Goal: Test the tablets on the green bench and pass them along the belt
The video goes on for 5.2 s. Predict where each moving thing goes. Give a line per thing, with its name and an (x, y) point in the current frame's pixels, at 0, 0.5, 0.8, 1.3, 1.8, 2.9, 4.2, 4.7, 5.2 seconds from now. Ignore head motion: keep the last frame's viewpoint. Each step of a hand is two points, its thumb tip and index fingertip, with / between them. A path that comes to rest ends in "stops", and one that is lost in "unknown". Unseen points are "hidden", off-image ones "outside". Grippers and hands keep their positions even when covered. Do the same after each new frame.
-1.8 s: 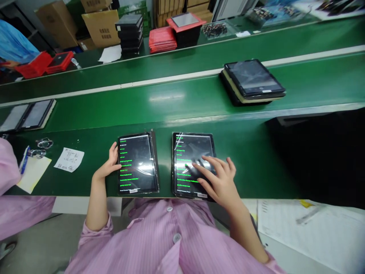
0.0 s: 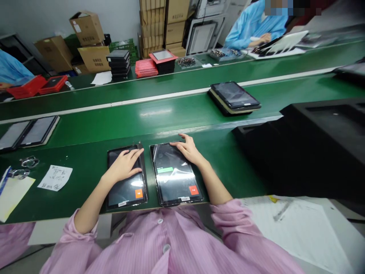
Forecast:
left hand: (141, 166)/(144, 149) (134, 163)/(137, 152) (130, 158)/(130, 150) (134, 134)/(141, 141) (141, 140)/(139, 146) (146, 149)/(150, 149) (133, 147)/(136, 139) (130, 149)/(134, 140) (131, 156)/(133, 139)
right hand: (178, 146)/(172, 145) (190, 143)/(180, 145) (187, 145)/(178, 144) (194, 142)/(184, 138) (189, 142)/(179, 140) (189, 141)/(175, 142) (175, 146)/(178, 138) unknown

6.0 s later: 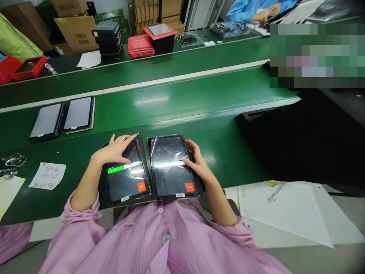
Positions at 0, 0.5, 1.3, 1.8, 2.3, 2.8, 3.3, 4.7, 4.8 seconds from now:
left hand: (133, 161)/(137, 135) (133, 161)/(138, 139) (134, 162)/(139, 146) (135, 161)/(139, 146) (103, 172)/(105, 167) (103, 171)/(108, 165) (140, 196)/(133, 181) (166, 200)/(163, 190) (163, 195)/(161, 186)
right hand: (182, 157)/(187, 139) (186, 156)/(187, 145) (186, 156)/(185, 147) (186, 155)/(185, 145) (195, 160)/(190, 152) (194, 155)/(187, 149) (198, 156)/(189, 149) (193, 132)/(184, 131) (193, 131)/(184, 129)

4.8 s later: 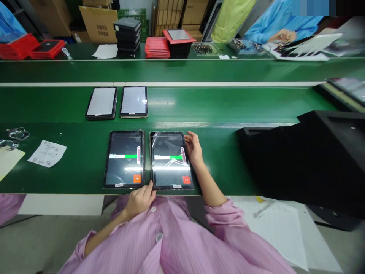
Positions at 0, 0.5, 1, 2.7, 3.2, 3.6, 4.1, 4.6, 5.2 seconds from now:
black tablet: (171, 161) (168, 156) (168, 156) (168, 158) (168, 160) (142, 153) (106, 144) (116, 86) (116, 86)
black tablet: (102, 102) (102, 102) (102, 102) (102, 102) (102, 102) (102, 102) (102, 102) (102, 102) (161, 91)
black tablet: (134, 100) (134, 100) (134, 100) (134, 100) (134, 100) (134, 100) (134, 100) (185, 97) (188, 96)
left hand: (155, 190)/(155, 182) (118, 189)/(108, 178) (115, 187)/(105, 178) (155, 157)/(153, 141) (164, 172)/(154, 153) unknown
right hand: (194, 135)/(186, 133) (178, 175)/(175, 165) (160, 189)/(160, 178) (179, 137)/(181, 136) (198, 163)/(194, 150) unknown

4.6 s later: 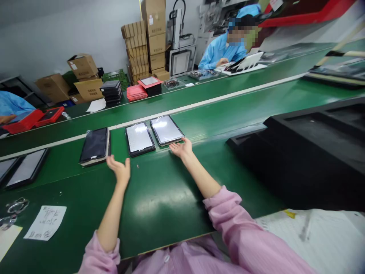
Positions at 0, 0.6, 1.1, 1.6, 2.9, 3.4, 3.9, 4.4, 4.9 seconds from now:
black tablet: (140, 139) (142, 132) (146, 140) (140, 197) stops
black tablet: (167, 130) (169, 128) (183, 156) (193, 182) stops
left hand: (127, 158)/(113, 155) (133, 148)/(134, 147) (135, 160)/(137, 159) (115, 239)/(110, 222) (131, 219)/(123, 202) (135, 214)/(129, 196) (133, 204)/(131, 196) (156, 186)/(157, 167) (150, 182)/(148, 168)
right hand: (180, 137)/(176, 138) (182, 138)/(182, 142) (194, 180)/(201, 189) (211, 222)/(202, 213) (199, 199)/(200, 181) (192, 198)/(189, 187) (200, 187)/(200, 180) (190, 165)/(188, 159) (198, 160)/(194, 158)

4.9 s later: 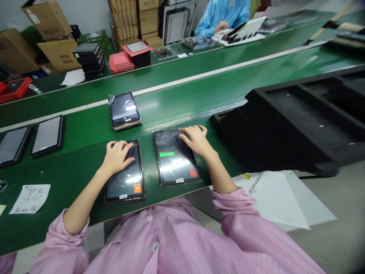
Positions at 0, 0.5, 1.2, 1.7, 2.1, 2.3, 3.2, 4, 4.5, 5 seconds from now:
black tablet: (176, 156) (176, 156) (174, 157) (174, 158) (175, 155) (175, 158) (171, 161) stops
left hand: (135, 157)/(133, 145) (130, 138)/(132, 141) (139, 133)/(135, 143) (154, 145)/(158, 126) (153, 143)/(158, 122) (154, 143)/(158, 124) (124, 147)/(126, 144) (131, 167)/(130, 142) (130, 167)/(135, 155) (130, 167)/(134, 153)
right hand: (180, 135)/(177, 133) (184, 127)/(179, 126) (188, 122)/(184, 124) (185, 124)/(182, 132) (192, 119)/(183, 124) (181, 124)/(181, 125) (173, 136)/(178, 122) (177, 153)/(178, 137) (179, 152)/(179, 146) (178, 153)/(177, 142)

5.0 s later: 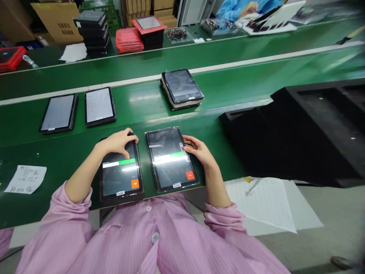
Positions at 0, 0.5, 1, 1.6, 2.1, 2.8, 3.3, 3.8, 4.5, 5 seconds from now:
left hand: (130, 158)/(136, 144) (130, 158)/(136, 143) (128, 154)/(129, 133) (125, 154)/(136, 139) (125, 153)/(136, 139) (127, 155)/(135, 140) (118, 153)/(115, 138) (102, 186)/(95, 166) (105, 187)/(97, 168) (129, 156)/(129, 143)
right hand: (182, 148)/(182, 137) (182, 148)/(182, 137) (182, 144)/(180, 136) (182, 140)/(180, 132) (182, 140)/(180, 133) (183, 140)/(180, 133) (182, 140)/(180, 133) (183, 140)/(181, 132) (174, 182)/(163, 180) (183, 139)/(181, 134)

